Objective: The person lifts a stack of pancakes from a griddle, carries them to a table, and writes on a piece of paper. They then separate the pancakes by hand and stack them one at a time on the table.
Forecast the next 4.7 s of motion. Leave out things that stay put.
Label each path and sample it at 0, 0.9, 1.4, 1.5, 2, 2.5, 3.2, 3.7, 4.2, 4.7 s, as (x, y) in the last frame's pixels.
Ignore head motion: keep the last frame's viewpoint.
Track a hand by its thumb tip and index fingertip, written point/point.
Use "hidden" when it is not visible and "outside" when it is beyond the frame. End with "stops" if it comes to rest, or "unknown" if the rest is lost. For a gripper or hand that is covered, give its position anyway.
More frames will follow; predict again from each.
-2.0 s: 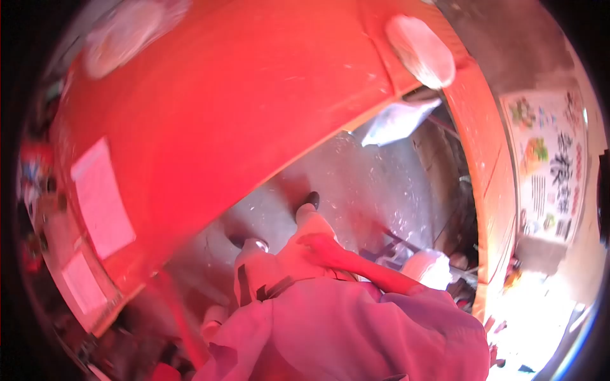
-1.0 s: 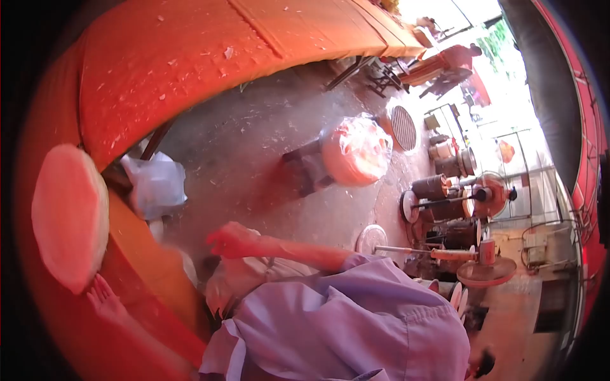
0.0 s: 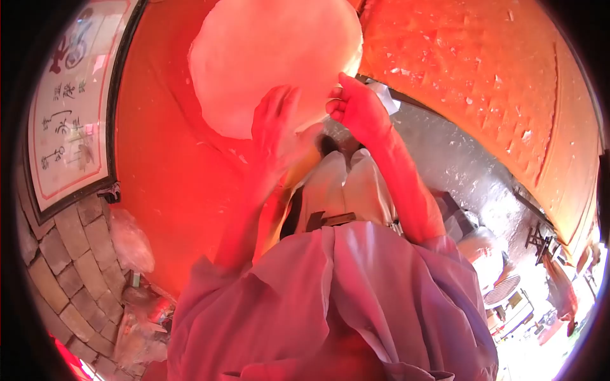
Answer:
thin round pancake: hidden hidden (265, 66) (263, 65) (267, 59) outside outside stops
thin round pancake: hidden hidden hidden hidden hidden hidden (273, 59) (276, 59) outside outside
left hand: (313, 122)/(299, 90) (229, 129)/(209, 117) (203, 120)/(211, 108) (210, 114)/(216, 104) (222, 104)/(221, 98) (224, 106)/(227, 97) (228, 89)/(223, 88) (241, 124)/(236, 117) (228, 122)/(229, 112) (234, 82)/(222, 78)
right hand: (341, 80)/(333, 82) (350, 73)/(366, 62) (253, 117)/(253, 100) (252, 110)/(252, 96) (246, 107)/(246, 93) outside (263, 81)/(260, 70) (262, 82)/(260, 76) outside (268, 64)/(261, 49)

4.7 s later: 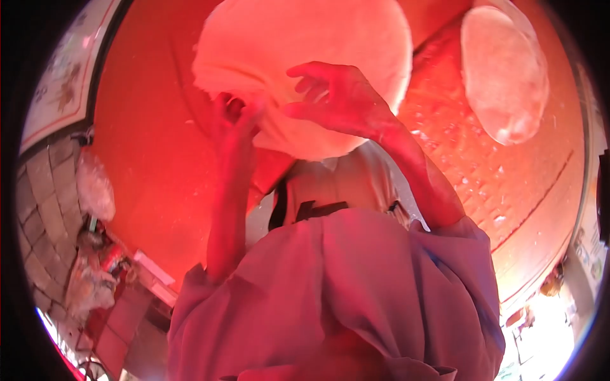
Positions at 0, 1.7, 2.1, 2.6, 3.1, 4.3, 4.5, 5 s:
thin round pancake: (303, 63) (531, 44) (531, 44) (531, 44) (531, 44) (531, 44) (531, 44) hidden
thin round pancake: hidden hidden (304, 48) (330, 9) (568, 68) (564, 106) stops
thin round pancake: hidden hidden hidden hidden hidden (300, 66) (299, 69) (388, 25)
left hand: (252, 103)/(239, 85) (254, 103)/(244, 82) (253, 104)/(239, 90) (248, 130)/(240, 127) (248, 129)/(249, 116) (244, 116)/(248, 105) (250, 111)/(253, 103) (248, 131)/(252, 114)
right hand: (301, 105)/(298, 75) (463, 40)/(463, 29) (303, 84)/(304, 74) (335, 32)/(338, 38) (582, 112)/(581, 112) (282, 122)/(285, 97) (285, 121)/(291, 100) (488, 55)/(478, 50)

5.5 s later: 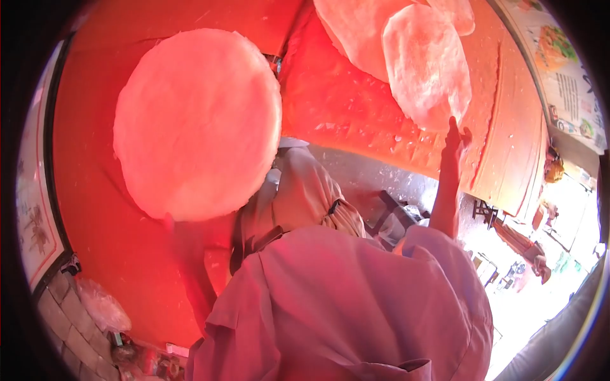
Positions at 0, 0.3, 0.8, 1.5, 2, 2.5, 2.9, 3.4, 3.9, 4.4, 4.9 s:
thin round pancake: hidden (161, 163) (151, 153) (462, 46) (425, 62) stops
thin round pancake: hidden hidden hidden hidden (186, 132) (177, 145) (176, 109) (435, 92) (428, 115) stops
thin round pancake: hidden hidden hidden hidden hidden hidden hidden hidden (205, 121) (183, 144) (182, 152)
right hand: (450, 116)/(454, 119) (229, 169)/(219, 141) (192, 172)/(197, 167) (479, 92)/(478, 94) (210, 178)/(203, 154) (200, 174)/(202, 167) (209, 120)/(210, 116) (447, 145)/(444, 144) (235, 187)/(240, 160) (201, 199)/(199, 179) (206, 183)/(201, 173)

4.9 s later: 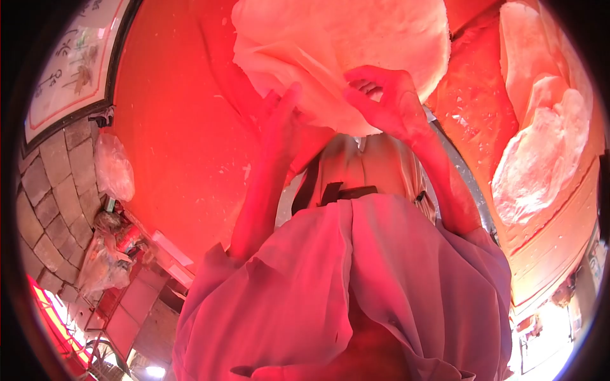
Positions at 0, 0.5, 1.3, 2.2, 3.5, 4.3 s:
thin round pancake: (339, 48) (348, 34) hidden hidden hidden hidden
left hand: (289, 91)/(299, 83) (290, 89)/(295, 82) (295, 91)/(297, 83) (305, 100)/(294, 96) (297, 98)/(288, 87) (286, 95)/(294, 90)

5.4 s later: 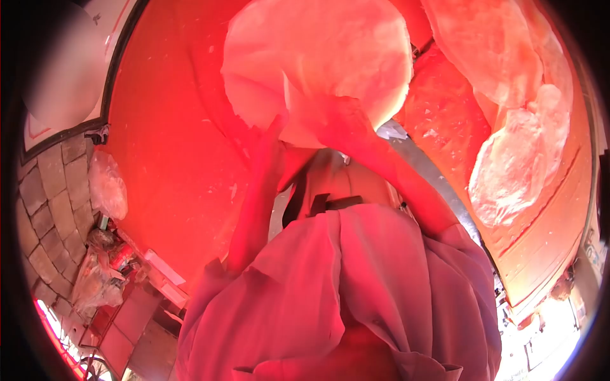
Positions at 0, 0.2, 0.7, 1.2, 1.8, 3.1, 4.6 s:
thin round pancake: (317, 59) (313, 60) (438, 48) (495, 110) (513, 109) hidden hidden
thin round pancake: hidden hidden hidden hidden (359, 31) (475, 70) (456, 55)
left hand: (279, 115)/(280, 103) (276, 119)/(283, 110) (268, 118)/(279, 111) (262, 115)/(280, 108) (260, 113)/(278, 111) (238, 98)/(250, 93) (249, 104)/(250, 97)
right hand: (316, 118)/(321, 106) (309, 124)/(314, 109) (542, 32)/(523, 3) (478, 174)/(471, 171) (350, 81)/(351, 68) (531, 115)/(534, 112) (348, 56)/(342, 56)

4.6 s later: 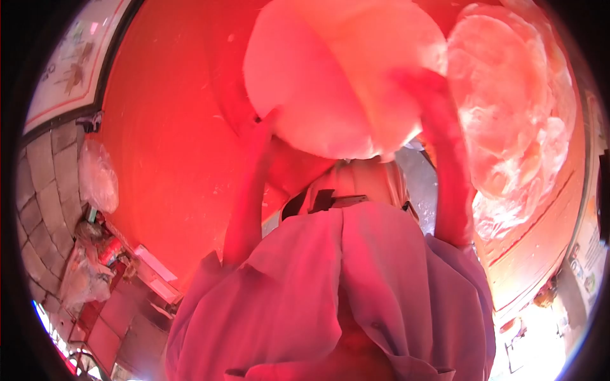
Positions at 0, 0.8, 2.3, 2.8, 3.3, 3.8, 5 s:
thin round pancake: (372, 67) (559, 122) (493, 110) (493, 110) (493, 110) hidden hidden
thin round pancake: hidden hidden hidden (274, 110) (316, 65) (471, 79) (390, 85)
left hand: (278, 108)/(277, 99) (283, 110)/(285, 102) (240, 135)/(243, 120) (235, 134)/(242, 117) (238, 128)/(246, 116) (202, 156)/(213, 140) (217, 170)/(223, 156)
right hand: (396, 76)/(387, 73) (572, 138)/(565, 123) (290, 158)/(292, 130) (278, 148)/(277, 135) (337, 55)/(329, 66) (531, 135)/(530, 133) (249, 160)/(243, 146)

